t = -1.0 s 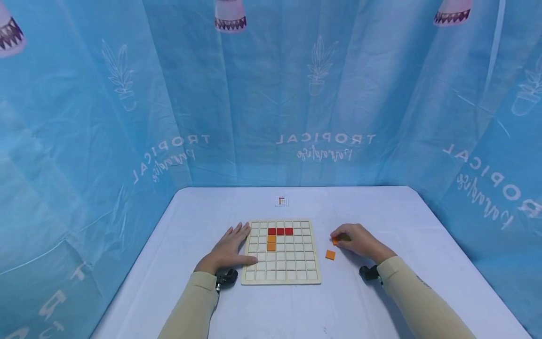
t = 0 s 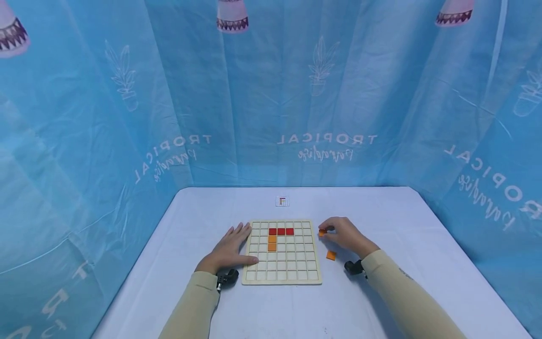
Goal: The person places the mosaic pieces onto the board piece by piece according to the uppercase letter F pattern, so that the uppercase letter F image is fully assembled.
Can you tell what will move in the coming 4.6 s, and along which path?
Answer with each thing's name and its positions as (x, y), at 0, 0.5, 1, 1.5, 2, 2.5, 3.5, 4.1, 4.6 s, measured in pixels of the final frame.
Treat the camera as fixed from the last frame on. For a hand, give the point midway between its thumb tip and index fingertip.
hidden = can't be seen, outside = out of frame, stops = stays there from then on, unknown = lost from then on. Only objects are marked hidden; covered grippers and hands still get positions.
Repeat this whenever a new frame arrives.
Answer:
orange square tile: (323, 234) (306, 235) (293, 242) (281, 249) (273, 255) stops
right hand: (314, 232) (298, 233) (284, 241) (273, 249) (265, 254) (263, 256) (269, 252) (303, 240) (321, 249)

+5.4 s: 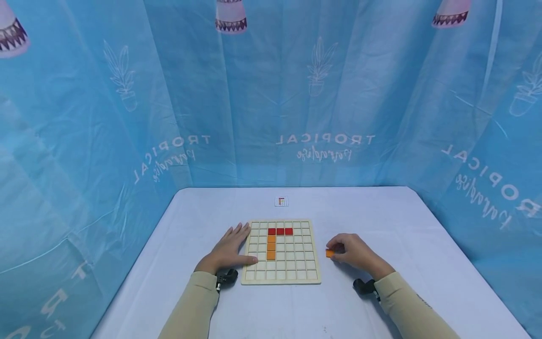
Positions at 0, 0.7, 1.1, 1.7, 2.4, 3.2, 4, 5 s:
orange square tile: (330, 253) (327, 249) (325, 246) (314, 245) (297, 248) (276, 260) (271, 265) (271, 265)
right hand: (323, 252) (320, 247) (318, 245) (307, 244) (289, 248) (268, 260) (262, 263) (278, 250)

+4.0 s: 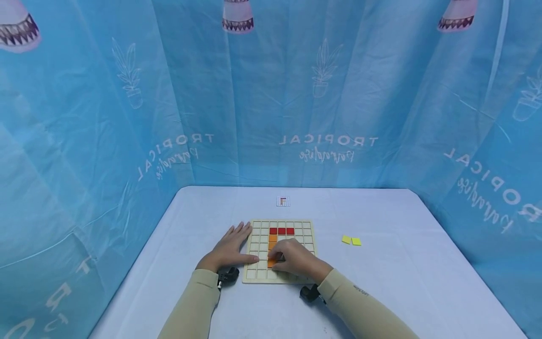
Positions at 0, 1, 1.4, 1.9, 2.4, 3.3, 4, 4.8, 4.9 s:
yellow square tile: (346, 239) (346, 239) (346, 239) (346, 239) (346, 238) (336, 236) (311, 235) (287, 244) (286, 244)
right hand: (264, 262) (280, 250) (300, 235) (330, 230) (338, 238) (328, 235) (303, 234) (280, 242) (279, 242)

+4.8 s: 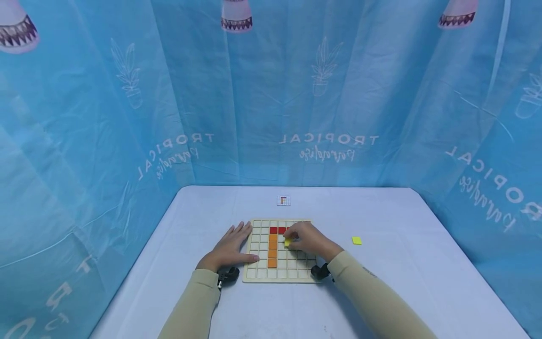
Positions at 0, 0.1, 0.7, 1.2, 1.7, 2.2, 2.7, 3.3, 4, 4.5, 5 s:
yellow square tile: (357, 240) (357, 240) (357, 240) (357, 240) (357, 240) (357, 241) (357, 242) (350, 243) (328, 240) (308, 240) (295, 244)
right hand: (280, 241) (279, 242) (274, 243) (274, 245) (298, 233) (338, 234) (350, 242) (343, 241) (322, 239) (303, 240) (288, 243)

